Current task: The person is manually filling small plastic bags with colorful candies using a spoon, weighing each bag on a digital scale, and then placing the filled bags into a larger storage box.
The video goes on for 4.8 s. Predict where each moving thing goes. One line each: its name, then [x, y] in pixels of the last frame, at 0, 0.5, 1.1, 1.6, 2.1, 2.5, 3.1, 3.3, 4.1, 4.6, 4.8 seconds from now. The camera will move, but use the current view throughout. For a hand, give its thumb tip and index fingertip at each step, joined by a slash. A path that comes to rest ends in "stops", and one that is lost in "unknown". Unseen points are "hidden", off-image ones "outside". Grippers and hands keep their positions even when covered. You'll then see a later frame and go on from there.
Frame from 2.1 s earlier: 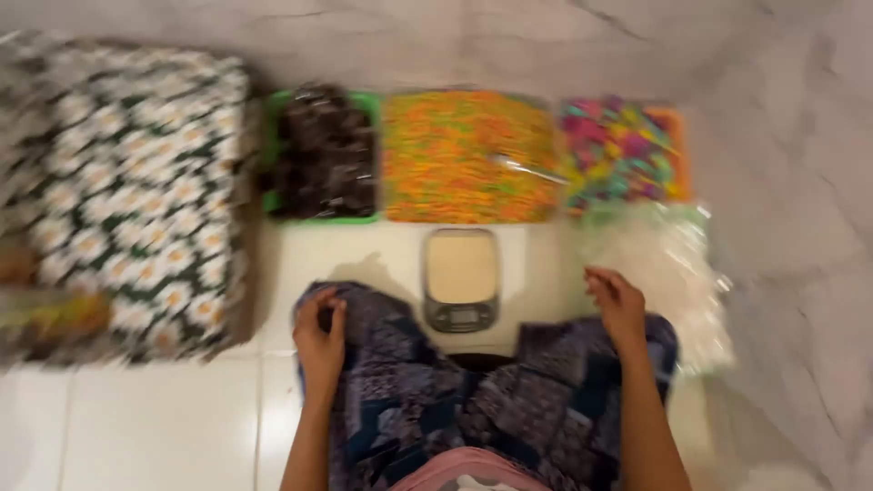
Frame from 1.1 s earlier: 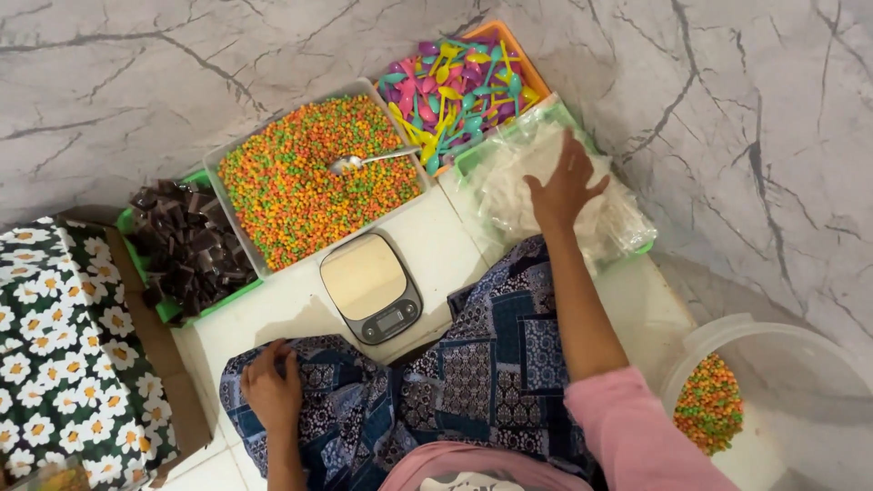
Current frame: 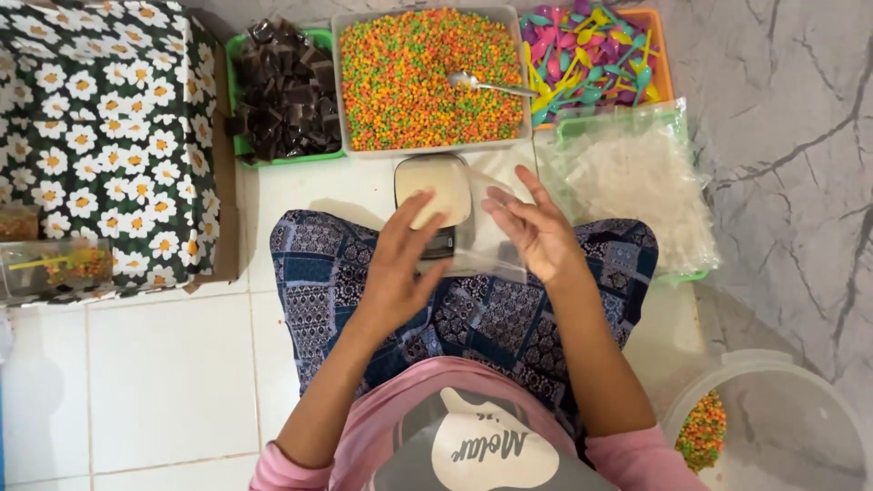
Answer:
clear zip bag: [484, 235] [470, 250] [474, 254] [490, 231] [476, 222] [478, 206] [484, 155] [503, 133] [527, 107] [516, 128] [519, 127]
left hand: [447, 258]/[449, 212] [461, 244]/[437, 194] [481, 251]/[469, 200] [449, 263]/[465, 215] [504, 269]/[499, 180] [496, 239]/[505, 186] [505, 178]/[496, 141] [524, 153]/[512, 116] [549, 127]/[533, 88] [537, 147]/[519, 110] [541, 146]/[522, 106]
right hand: [515, 205]/[521, 172] [551, 232]/[556, 205] [489, 243]/[492, 248] [507, 250]/[523, 252] [490, 242]/[495, 246] [500, 218]/[504, 221] [538, 137]/[533, 118] [557, 89]/[557, 77] [572, 51]/[575, 29] [545, 119]/[545, 113] [561, 74]/[573, 60]

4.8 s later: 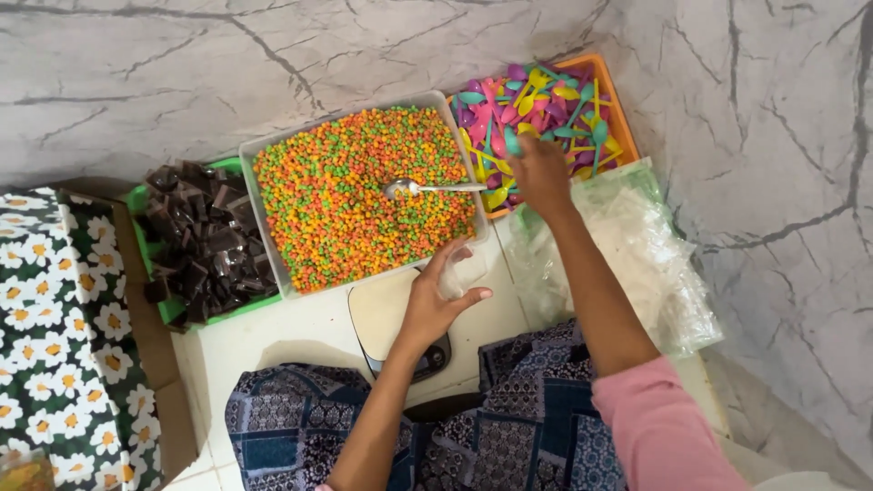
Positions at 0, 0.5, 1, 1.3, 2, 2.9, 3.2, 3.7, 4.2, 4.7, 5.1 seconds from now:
clear zip bag: [465, 270] [447, 333] [395, 383] [391, 382] [306, 316] [324, 241] [340, 221] [311, 256] [326, 237] [343, 212] [290, 230]
metal spoon: [432, 188] [432, 188] [432, 188] [432, 188] [440, 188] [403, 162] [379, 178] [435, 204] [409, 178] [346, 198] [424, 182]
small teal plastic spoon: [513, 142] [451, 324] hidden hidden hidden hidden hidden hidden hidden hidden hidden
left hand: [494, 295]/[464, 239] [466, 365]/[439, 292] [432, 420]/[392, 340] [428, 403]/[390, 336] [342, 320]/[291, 281] [364, 255]/[307, 211] [374, 240]/[316, 194] [346, 262]/[296, 229] [359, 254]/[309, 215] [372, 229]/[325, 184] [306, 225]/[272, 184]
right hand: [507, 160]/[517, 143] [474, 332]/[465, 325] [410, 382]/[403, 373] [378, 368]/[364, 363] [478, 196]/[473, 184] [449, 134]/[443, 123] [413, 140]/[407, 126] [463, 181]/[457, 169] [446, 162]/[442, 152] [367, 187]/[356, 169] [453, 173]/[448, 161]

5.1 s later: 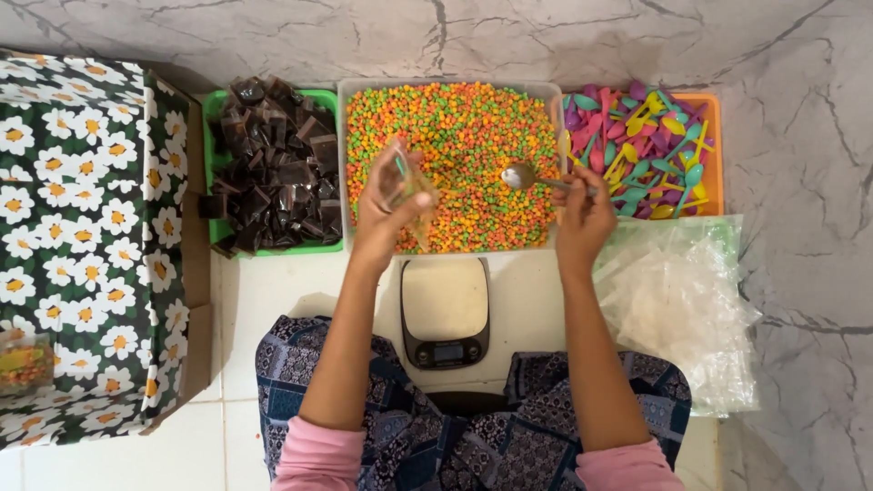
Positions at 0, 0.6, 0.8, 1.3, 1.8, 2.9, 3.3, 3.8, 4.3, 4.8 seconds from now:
clear zip bag: [409, 194] [421, 187] [436, 181] [443, 193] [407, 217] [427, 182] [429, 230] [448, 355] [478, 336] [456, 340]
metal spoon: [547, 181] [515, 154] [510, 161] [500, 196] [551, 195] [565, 178] [525, 205] stops
small teal plastic spoon: hidden hidden hidden hidden hidden hidden hidden [461, 352] [471, 342] [441, 346]
left hand: [434, 194]/[402, 137] [458, 211]/[419, 148] [468, 203]/[429, 141] [476, 213]/[441, 147] [387, 195]/[393, 150] [472, 204]/[420, 145] [433, 219]/[415, 181] [429, 314]/[448, 303] [392, 369]/[378, 342] [390, 399]/[386, 388]
right hand: [581, 181]/[578, 167] [574, 152]/[574, 137] [573, 148]/[572, 127] [537, 221]/[538, 193] [582, 202]/[581, 188] [612, 192]/[616, 169] [549, 212]/[579, 193] [464, 334]/[465, 305] [519, 326]/[518, 321] [509, 340]/[515, 324]

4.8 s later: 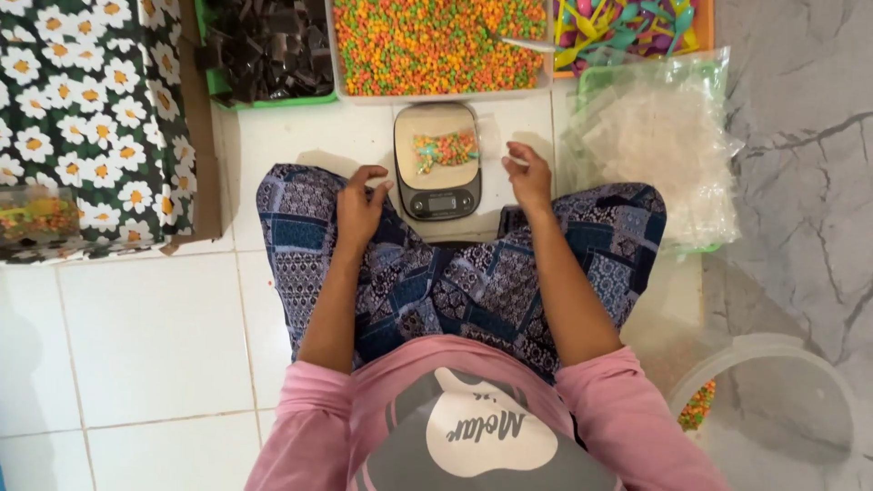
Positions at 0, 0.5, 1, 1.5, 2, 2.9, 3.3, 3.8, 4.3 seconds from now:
clear zip bag: [450, 147] [450, 147] [450, 147] [450, 147] [448, 136] outside outside outside [343, 132]
dark chocolate packet: [206, 57] [206, 57] [206, 57] [206, 57] [206, 57] [202, 36] [198, 26] [363, 28] [416, 113]
left hand: [391, 184]/[387, 174] [390, 183]/[388, 183] [394, 190]/[383, 156] [388, 172]/[386, 152] [381, 164]/[379, 143] [210, 34]/[188, 15] outside outside [339, 90]/[345, 81]
right hand: [503, 159]/[508, 145] [535, 156]/[538, 145] [532, 156]/[532, 146] [509, 153]/[511, 144] [483, 151]/[490, 145] outside outside [361, 17]/[360, 10] [427, 132]/[428, 133]

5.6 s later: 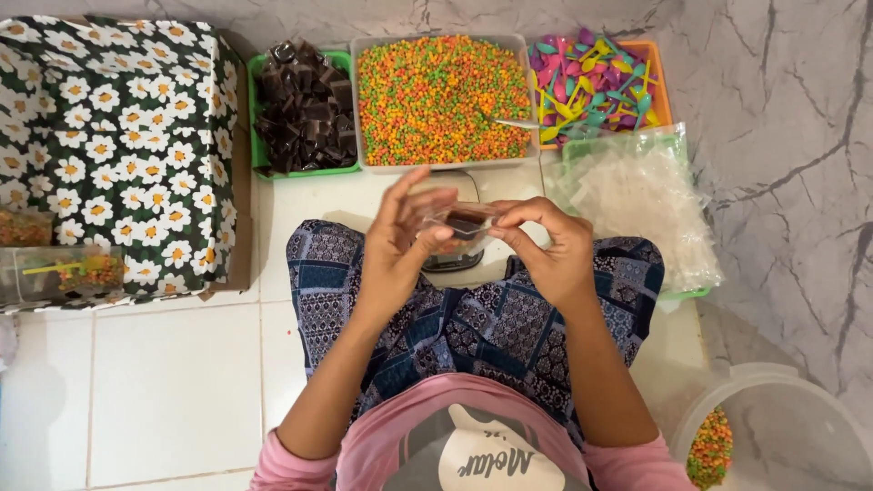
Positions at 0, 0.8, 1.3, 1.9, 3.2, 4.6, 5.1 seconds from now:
clear zip bag: [461, 229] [466, 252] [457, 251] [461, 250] [484, 250] [67, 197] [56, 223]
dark chocolate packet: [465, 224] [468, 246] [450, 243] [462, 232] [500, 215] [13, 191] [11, 214]
left hand: [454, 223]/[433, 165] [452, 235]/[473, 215] [437, 228]/[458, 207] [470, 235]/[466, 210] [496, 211]/[499, 207] [8, 210]/[4, 194] outside
right hand: [487, 227]/[497, 224] [479, 230]/[476, 232] [467, 258]/[459, 233] [481, 233]/[473, 199] [502, 213]/[504, 205] unknown

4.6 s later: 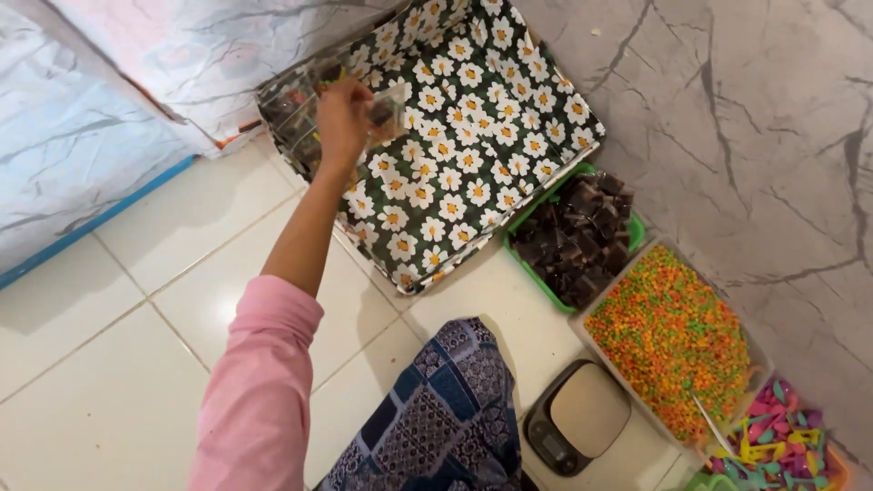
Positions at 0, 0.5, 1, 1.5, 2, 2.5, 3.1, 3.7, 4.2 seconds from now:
clear zip bag: [381, 116] [346, 109] [365, 122] stops
dark chocolate packet: [381, 112] [347, 102] hidden hidden hidden hidden hidden hidden hidden
left hand: [357, 111]/[370, 101] [324, 88]/[326, 84] [469, 248]/[458, 217] [536, 414]/[549, 398] [557, 428]/[542, 418] outside outside outside outside

